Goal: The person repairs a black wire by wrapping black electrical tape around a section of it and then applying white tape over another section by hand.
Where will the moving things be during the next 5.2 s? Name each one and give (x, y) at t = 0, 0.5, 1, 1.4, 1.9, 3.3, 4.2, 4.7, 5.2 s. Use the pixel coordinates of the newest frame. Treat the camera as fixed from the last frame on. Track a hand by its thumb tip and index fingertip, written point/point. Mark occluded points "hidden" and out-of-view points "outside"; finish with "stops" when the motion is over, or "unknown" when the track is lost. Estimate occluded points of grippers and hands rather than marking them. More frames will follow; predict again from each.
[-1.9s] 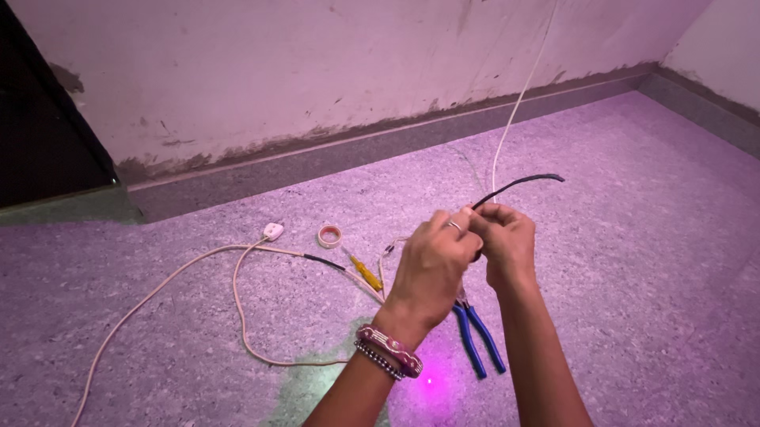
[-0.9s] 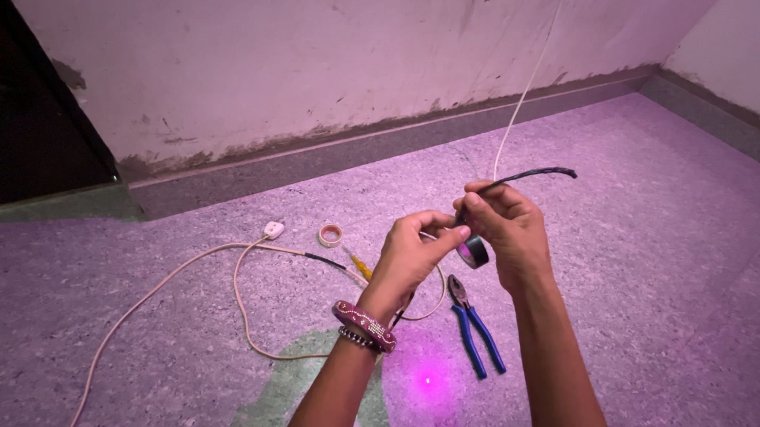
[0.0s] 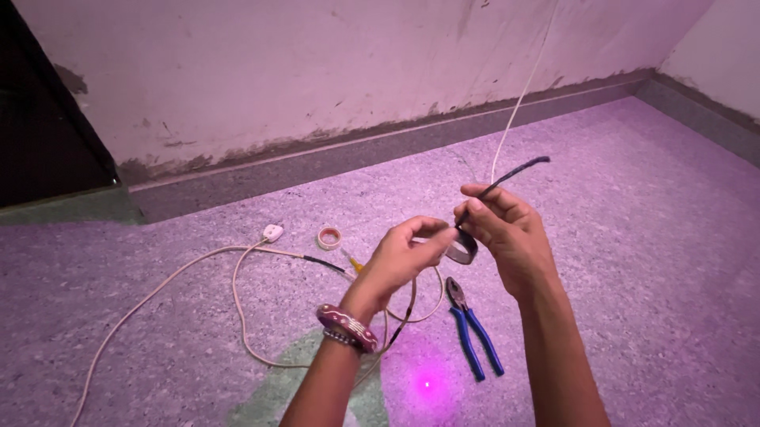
white cord with black taped end: (489, 189) (489, 189) (482, 203) (489, 204) (498, 202) (487, 197) (492, 208) (498, 210) (501, 200)
black electrical tape roll: (461, 247) (455, 241) (432, 234) (449, 235) (470, 236) (438, 224) (433, 228) (441, 225) (475, 240)
left hand: (451, 236)/(450, 231) (446, 256)/(445, 244) (447, 242)/(440, 232) (450, 245)/(456, 243) (495, 277)/(503, 269) (459, 232)/(430, 224) (426, 228)/(429, 221) (455, 233)/(430, 207) (468, 295)/(478, 228)
right hand: (473, 202)/(465, 191) (479, 200)/(469, 184) (461, 223)/(459, 215) (457, 217)/(459, 213) (477, 208)/(478, 204) (464, 212)/(463, 199) (460, 224)/(460, 218) (463, 213)/(460, 212) (481, 202)/(481, 201)

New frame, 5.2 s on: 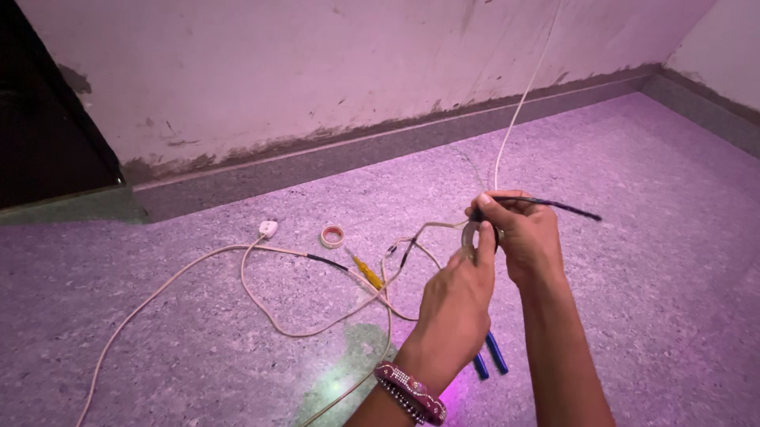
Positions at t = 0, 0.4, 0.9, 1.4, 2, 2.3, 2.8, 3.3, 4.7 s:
white cord with black taped end: (503, 198) (498, 199) (487, 198) (488, 197) (490, 201) (497, 203) (505, 198) (495, 191) (487, 192)
black electrical tape roll: (477, 238) (474, 247) (446, 239) (442, 223) (433, 205) (450, 217) (464, 235) (447, 230) (435, 233)
left hand: (470, 293)/(481, 225) (465, 231)/(444, 206) (435, 236)/(428, 228) (448, 240)/(434, 206) (444, 217)/(421, 190) (455, 228)/(445, 198) (450, 244)/(471, 242) (441, 219)/(437, 213) (446, 232)/(463, 234)
right hand: (484, 200)/(484, 199) (476, 204)/(476, 197) (456, 214)/(456, 209) (458, 213)/(462, 204) (469, 203)/(466, 203) (471, 202)/(468, 204) (480, 198)/(480, 196) (472, 197)/(473, 192) (461, 210)/(453, 202)

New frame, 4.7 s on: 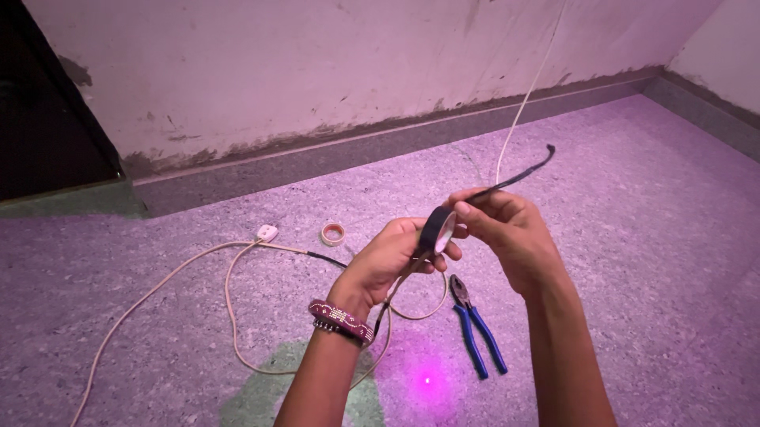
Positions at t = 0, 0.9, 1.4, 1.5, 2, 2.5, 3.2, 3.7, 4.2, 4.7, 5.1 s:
white cord with black taped end: (489, 191) (501, 188) (501, 189) (501, 190) (490, 192) (479, 195) (456, 190) (453, 191) (451, 193) (455, 191) (469, 192)
black electrical tape roll: (437, 231) (464, 239) (474, 236) (476, 238) (465, 250) (452, 242) (458, 244) (452, 235) (445, 233) (437, 231) (435, 213)
left hand: (448, 230)/(465, 233) (478, 244)/(454, 226) (478, 273)/(468, 230) (476, 251)/(475, 240) (444, 224)/(450, 223) (454, 231)/(437, 232) (440, 226)/(435, 221) (435, 222)/(435, 214) (435, 222)/(437, 215) (429, 227)/(439, 212) (414, 225)/(400, 210)
right hand: (463, 209)/(455, 201) (475, 193)/(474, 199) (479, 194)/(477, 195) (481, 196)/(476, 194) (471, 203)/(465, 198) (453, 215)/(450, 209) (448, 227)/(447, 210) (448, 227)/(448, 212) (446, 228)/(445, 218) (451, 216)/(451, 217) (462, 210)/(460, 214)

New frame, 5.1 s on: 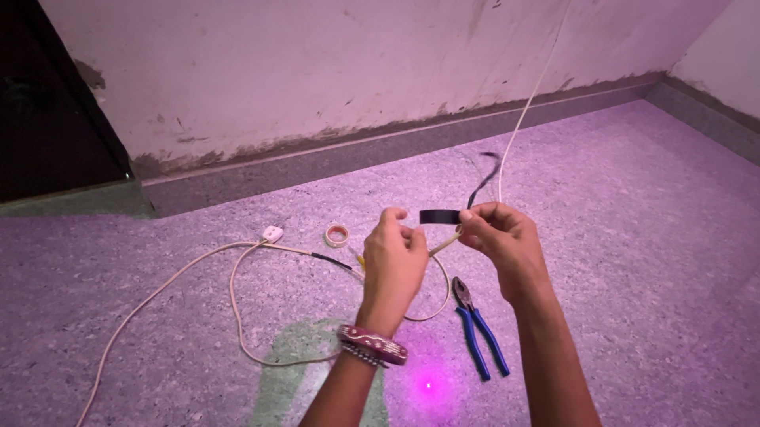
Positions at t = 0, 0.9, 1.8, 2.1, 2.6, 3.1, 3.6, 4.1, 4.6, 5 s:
white cord with black taped end: (473, 197) (479, 207) (485, 208) (484, 206) (482, 207) (477, 209) (479, 200) (471, 199) stops
black electrical tape roll: (439, 217) (423, 225) (453, 241) (441, 242) (444, 257) (446, 261) (457, 240) (457, 247) (431, 240) (420, 222)
left hand: (418, 229)/(404, 214) (454, 224)/(429, 202) (464, 248)/(459, 221) (435, 213)/(429, 197) (446, 244)/(440, 232) (453, 255)/(422, 243) (448, 249)/(438, 223) (447, 245)/(440, 239) (422, 233)/(423, 234) (405, 226)/(409, 218)
right hand: (465, 215)/(464, 218) (456, 222)/(461, 226) (461, 220)/(462, 223) (462, 215)/(458, 219) (457, 220)/(451, 217) (451, 229)/(443, 225) (465, 216)/(455, 214) (466, 214)/(453, 207) (457, 220)/(456, 216) (454, 219)/(452, 219)

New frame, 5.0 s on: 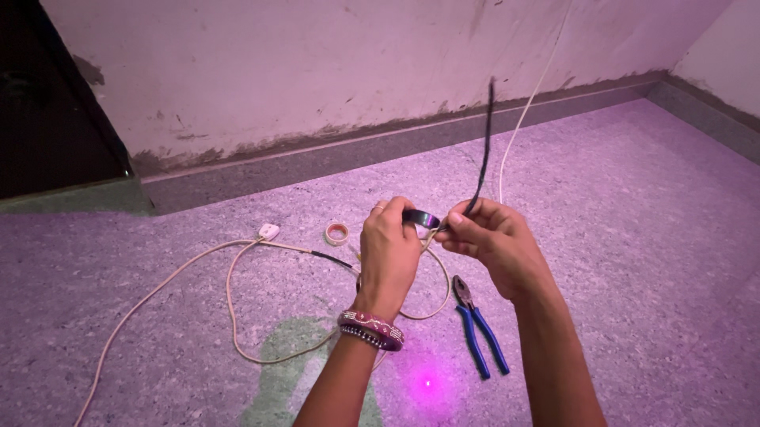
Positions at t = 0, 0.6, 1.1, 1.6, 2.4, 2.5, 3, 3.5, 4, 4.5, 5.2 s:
white cord with black taped end: (474, 202) (485, 203) (494, 212) (495, 209) (502, 212) (502, 210) (486, 205) (481, 202) (478, 203) (488, 210) (482, 212)
black electrical tape roll: (420, 219) (421, 221) (444, 229) (439, 218) (453, 238) (450, 238) (446, 248) (451, 244) (449, 239) (447, 235) (431, 231)
left hand: (406, 223)/(409, 215) (409, 218)/(403, 205) (433, 223)/(444, 214) (406, 205)/(417, 205) (459, 235)/(448, 225) (466, 242)/(449, 230) (448, 229)/(441, 235) (446, 222)/(428, 222) (439, 217)/(425, 216) (454, 226)/(439, 210) (448, 234)/(432, 222)
right hand: (455, 216)/(453, 216) (452, 227)/(458, 216) (460, 222)/(467, 211) (463, 215)/(469, 202) (478, 211)/(480, 200) (476, 210)/(476, 199) (467, 210)/(467, 200) (457, 211)/(457, 200) (447, 219)/(455, 198) (464, 213)/(465, 207) (452, 225)/(455, 220)

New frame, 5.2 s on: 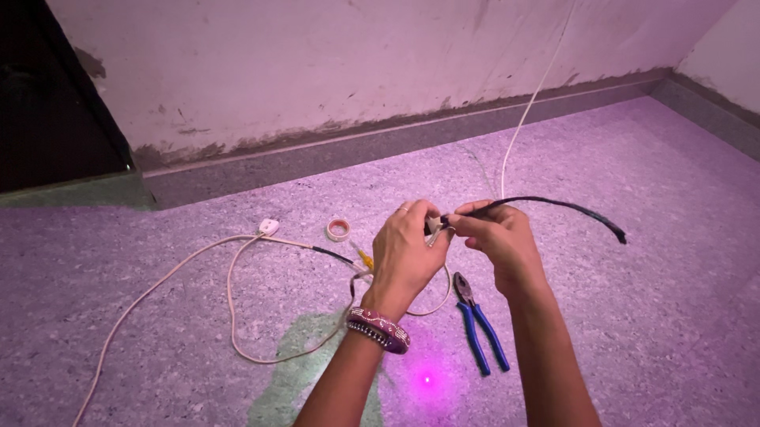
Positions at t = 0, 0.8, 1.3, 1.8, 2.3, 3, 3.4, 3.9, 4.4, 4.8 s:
white cord with black taped end: (484, 208) (488, 203) (491, 209) (494, 201) (497, 199) (489, 202) (481, 206) (476, 202) (442, 191) (437, 193)
black electrical tape roll: (433, 227) (431, 214) (433, 203) (432, 211) (442, 221) (457, 235) (452, 246) (447, 239) (442, 233) (429, 241)
left hand: (450, 230)/(435, 217) (442, 222)/(434, 222) (448, 224)/(442, 216) (432, 208)/(422, 178) (453, 237)/(457, 226) (468, 224)/(454, 201) (451, 232)/(438, 225) (439, 230)/(434, 220) (432, 217)/(427, 212) (430, 214)/(424, 223)
right hand: (455, 221)/(458, 216) (455, 218)/(459, 215) (460, 208)/(469, 208) (462, 208)/(469, 202) (467, 204)/(480, 196) (467, 210)/(476, 198) (454, 219)/(460, 208) (444, 216)/(451, 209) (441, 226)/(444, 197) (428, 227)/(429, 213)

